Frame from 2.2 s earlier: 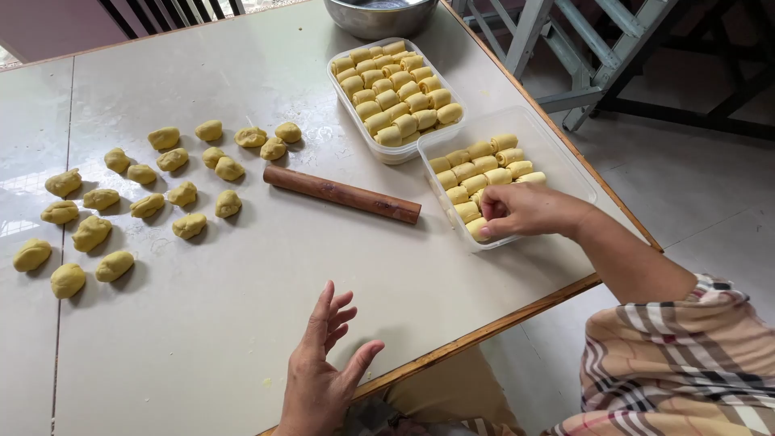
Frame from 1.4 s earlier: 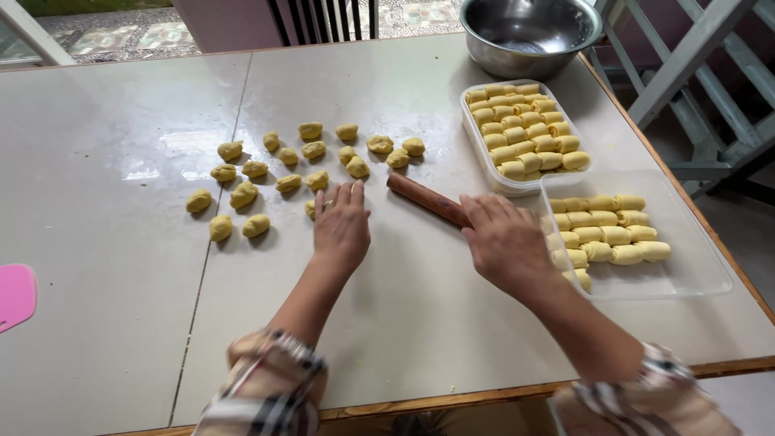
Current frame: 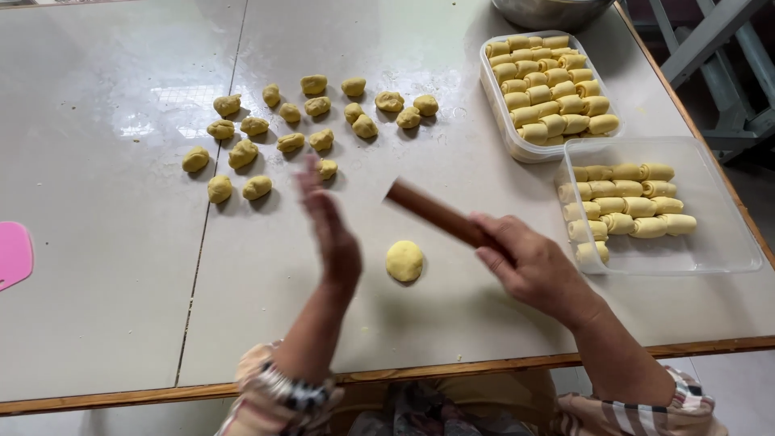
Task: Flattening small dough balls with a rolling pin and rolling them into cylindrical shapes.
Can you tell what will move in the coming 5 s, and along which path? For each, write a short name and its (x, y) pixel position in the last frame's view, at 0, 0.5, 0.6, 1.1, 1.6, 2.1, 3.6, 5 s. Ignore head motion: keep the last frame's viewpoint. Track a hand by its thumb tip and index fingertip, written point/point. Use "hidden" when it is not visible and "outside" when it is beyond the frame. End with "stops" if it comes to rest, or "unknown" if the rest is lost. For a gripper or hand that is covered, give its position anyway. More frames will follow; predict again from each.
wooden rolling pin: (455, 223) (432, 262) (423, 259) (418, 243) (424, 229) (415, 206) (418, 282) (419, 229)
yellow dough piece: (404, 260) (404, 260) (403, 260) (400, 255) (406, 254) (406, 246) (401, 245) (406, 259)
left hand: (314, 196)/(305, 158) (397, 244)/(379, 211) (394, 230)/(374, 198) (384, 192)/(358, 155) (397, 181)/(374, 154) (387, 133)/(365, 104) (402, 250)/(383, 217) (401, 211)/(373, 177)
right hand: (477, 249)/(470, 212) (418, 265)/(413, 228) (417, 253)/(419, 227) (410, 224)/(403, 185) (409, 202)/(409, 180) (401, 151)/(401, 127) (407, 274)/(412, 237) (410, 215)/(408, 183)

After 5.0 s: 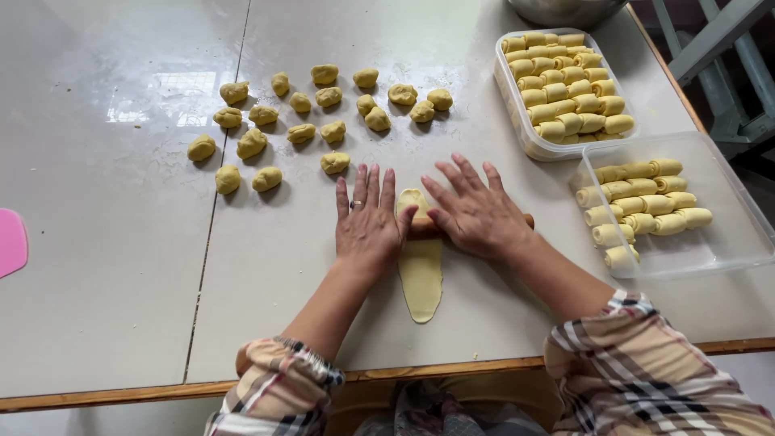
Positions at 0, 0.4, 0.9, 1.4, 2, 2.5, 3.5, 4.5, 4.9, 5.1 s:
wooden rolling pin: (434, 226) (428, 193) (429, 171) (430, 168) (433, 245) (434, 280) (449, 260) (434, 155) (486, 152) (497, 144)
left hand: (418, 208)/(389, 172) (404, 151)/(374, 122) (399, 111)/(372, 77) (350, 103)/(329, 62) (398, 172)/(383, 150) (421, 235)/(395, 202) (431, 257)/(400, 200) (397, 125)/(369, 89) (387, 183)/(390, 164) (403, 191)/(403, 173)
right hand: (429, 213)/(424, 179) (419, 165)/(420, 134) (424, 112)/(423, 106) (432, 183)/(431, 161) (419, 205)/(420, 186) (424, 268)/(424, 231) (449, 263)/(437, 230) (422, 178)/(421, 143) (472, 170)/(479, 141) (437, 178)/(421, 152)

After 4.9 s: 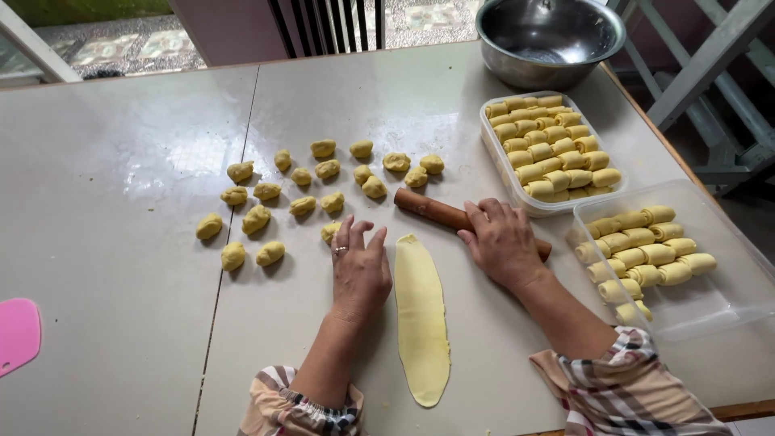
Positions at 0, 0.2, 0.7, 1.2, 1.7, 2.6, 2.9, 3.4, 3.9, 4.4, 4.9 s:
yellow dough piece: (421, 320) (421, 320) (421, 321) (422, 324) (422, 325) (422, 330) (422, 330) (422, 331) (424, 335) (423, 337) (423, 344)
left hand: (381, 251)/(383, 232) (397, 257)/(396, 240) (404, 259)/(402, 240) (405, 256)/(402, 249) (407, 258)/(401, 246) (406, 271)/(405, 264) (405, 274)/(404, 267) (407, 279)/(406, 271) (409, 288)/(410, 273) (406, 297)/(408, 288) (407, 312)/(407, 302)
right hand: (463, 234)/(467, 206) (428, 245)/(410, 221) (425, 254)/(406, 226) (426, 243)/(415, 234) (422, 256)/(419, 253) (422, 266)/(424, 261) (418, 275)/(419, 263) (420, 277)/(423, 273) (422, 290)/(423, 284) (425, 295)/(421, 289) (423, 310)/(422, 298)

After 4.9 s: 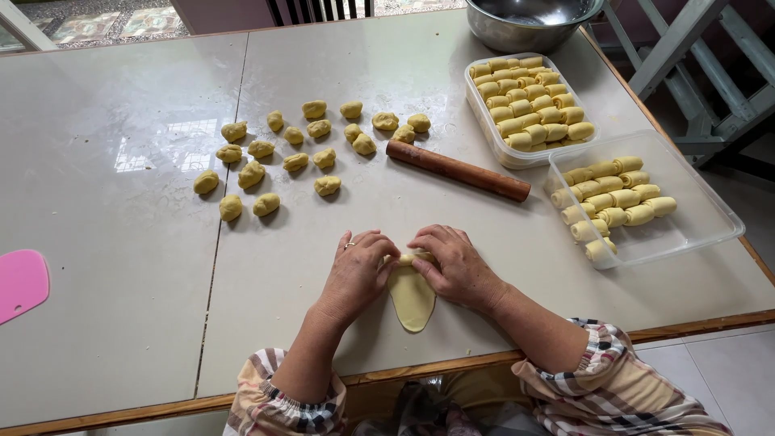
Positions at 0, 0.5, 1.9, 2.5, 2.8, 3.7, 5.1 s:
wooden rolling pin: (458, 170) (458, 170) (458, 170) (458, 170) (458, 170) (453, 169) (432, 225)
yellow dough piece: (412, 292) (410, 295) (397, 318) hidden hidden (413, 258) (414, 253)
left hand: (397, 266)/(396, 257) (397, 275)/(402, 264) (347, 310)/(351, 302) (299, 306)/(294, 286) (296, 304)/(292, 284) (316, 295)/(313, 278) (402, 205)/(376, 187)
right hand: (411, 262)/(410, 251) (413, 271)/(410, 261) (382, 293)/(378, 266) (414, 274)/(423, 248) (394, 269)/(392, 243) (449, 175)/(450, 142) (419, 227)/(422, 200)

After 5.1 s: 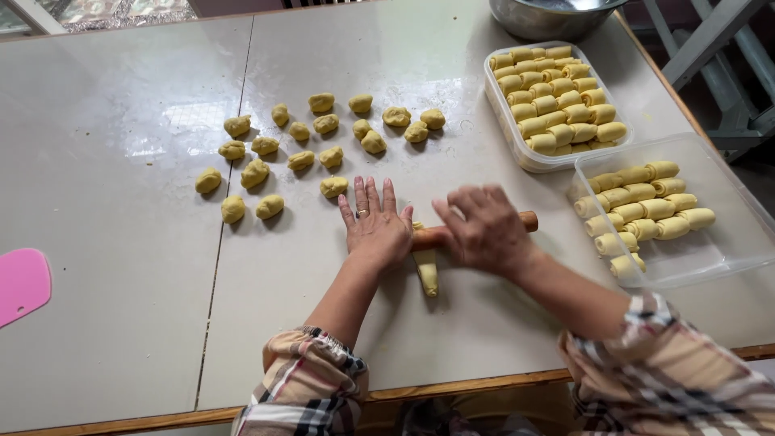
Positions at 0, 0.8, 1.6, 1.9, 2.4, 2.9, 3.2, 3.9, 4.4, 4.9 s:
wooden rolling pin: (446, 235) (436, 199) (434, 250) (442, 275) (439, 289) (444, 321) (447, 349) (432, 252) (428, 212) (423, 208)
yellow dough piece: (425, 259) (423, 247) (420, 247) (419, 257) (420, 258) (418, 263) (421, 272) stops
left hand: (413, 207)/(386, 186) (404, 166)/(379, 136) (409, 214)/(391, 193) (413, 283)/(388, 242) (405, 240)/(397, 230) (433, 314)/(404, 264) (434, 396)/(408, 328) (431, 242)/(402, 206) (409, 153)/(368, 124) (407, 145)/(374, 106)
right hand: (432, 236)/(435, 204) (420, 167)/(420, 145) (428, 228)/(429, 217) (422, 274)/(424, 239) (433, 246)/(428, 217) (426, 329)/(427, 280) (447, 382)/(428, 345) (416, 240)/(414, 200) (406, 149)/(398, 122) (409, 137)/(402, 126)

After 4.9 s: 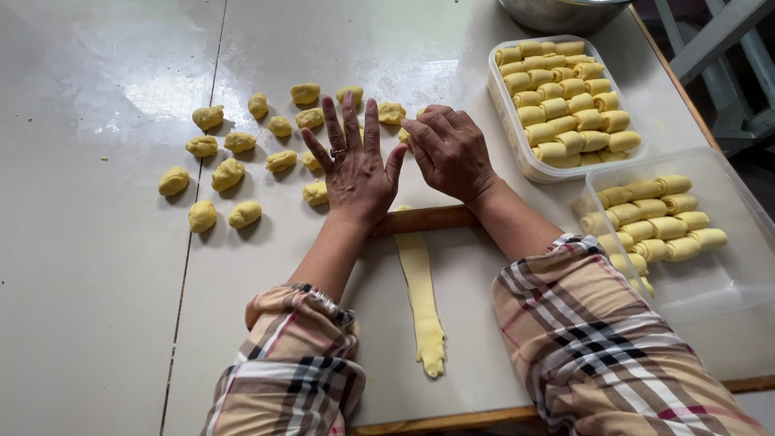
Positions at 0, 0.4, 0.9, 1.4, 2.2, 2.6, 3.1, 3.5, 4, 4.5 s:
wooden rolling pin: (424, 219) (428, 253) (438, 286) (442, 306) (448, 370) (450, 400) (474, 260) (430, 272) (439, 334) (442, 342)
yellow dough piece: (420, 291) (422, 286) (420, 296) (416, 285) (420, 310) (423, 312) (423, 312) (423, 300) (418, 313) (418, 309)
left hand: (406, 144)/(369, 99) (425, 240)/(386, 195) (396, 249)/(369, 204) (416, 290)/(391, 253) (426, 354)/(401, 298) (423, 420)/(403, 348) (357, 250)/(352, 219) (403, 233)/(386, 211) (415, 372)/(389, 314) (411, 291)/(386, 254)
right hand: (410, 137)/(401, 124) (416, 213)/(414, 188) (429, 282)/(440, 274) (425, 301)/(423, 267) (422, 383)/(428, 332) (463, 411)/(429, 382) (474, 276)/(459, 241) (414, 247)/(415, 226) (434, 366)/(428, 316) (424, 323)/(421, 280)

